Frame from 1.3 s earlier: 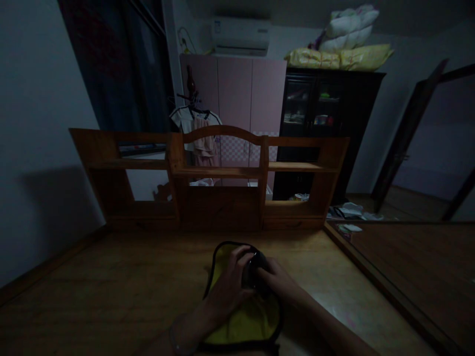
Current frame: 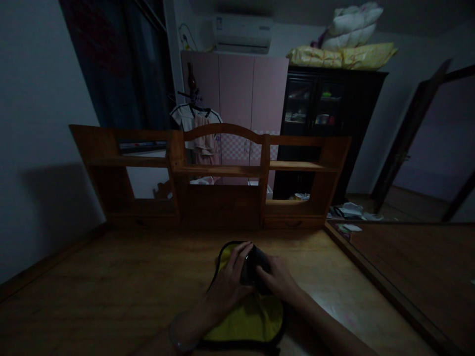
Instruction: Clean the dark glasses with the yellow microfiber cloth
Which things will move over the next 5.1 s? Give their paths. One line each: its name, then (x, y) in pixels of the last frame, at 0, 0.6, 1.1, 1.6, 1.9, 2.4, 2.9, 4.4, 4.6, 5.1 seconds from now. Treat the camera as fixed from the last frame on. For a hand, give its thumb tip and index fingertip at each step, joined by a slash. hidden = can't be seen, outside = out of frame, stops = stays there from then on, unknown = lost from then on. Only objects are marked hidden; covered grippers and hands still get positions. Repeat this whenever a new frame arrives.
small dark glass: (251, 268) (253, 272) (241, 258) (240, 257) (242, 260) (247, 263) (252, 270) stops
yellow microfiber cloth: (245, 303) (246, 303) (243, 291) (247, 294) (248, 297) (245, 299) stops
left hand: (258, 283)/(254, 246) (257, 289)/(256, 248) (253, 268)/(237, 236) (249, 269)/(240, 239) (252, 271)/(244, 241) (255, 277)/(248, 241) (259, 287)/(254, 245) (259, 288)/(257, 248) stops
right hand: (257, 267)/(254, 266) (258, 274)/(253, 264) (263, 248)/(253, 253) (275, 293)/(289, 298) (269, 245)/(265, 257) (257, 261)/(254, 253) (258, 265)/(254, 257) (257, 264)/(252, 250) (257, 263)/(252, 253) (257, 264)/(253, 259)

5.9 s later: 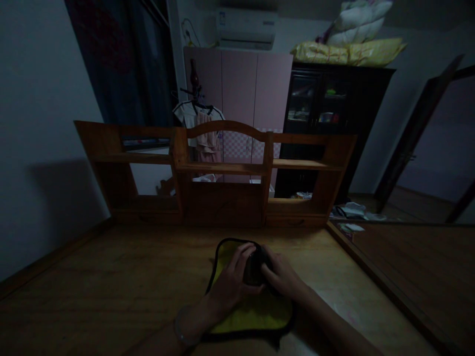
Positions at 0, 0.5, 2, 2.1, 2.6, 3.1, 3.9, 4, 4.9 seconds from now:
left hand: (260, 283)/(256, 250) (258, 285)/(260, 252) (260, 285)/(253, 246) (260, 285)/(251, 243) (258, 282)/(255, 251) (254, 284)/(260, 254) (251, 274)/(264, 254) (250, 272)/(264, 255) (251, 281)/(259, 253)

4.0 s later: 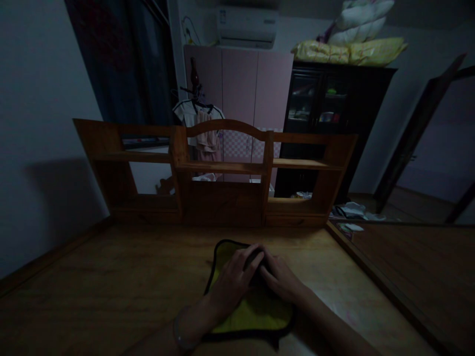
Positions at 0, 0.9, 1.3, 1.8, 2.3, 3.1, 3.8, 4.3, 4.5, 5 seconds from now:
left hand: (249, 272)/(264, 254) (251, 281)/(259, 253) (250, 285)/(261, 254) (250, 287)/(261, 255) (251, 288)/(261, 255) (252, 291)/(263, 255) (259, 289)/(263, 253) stops

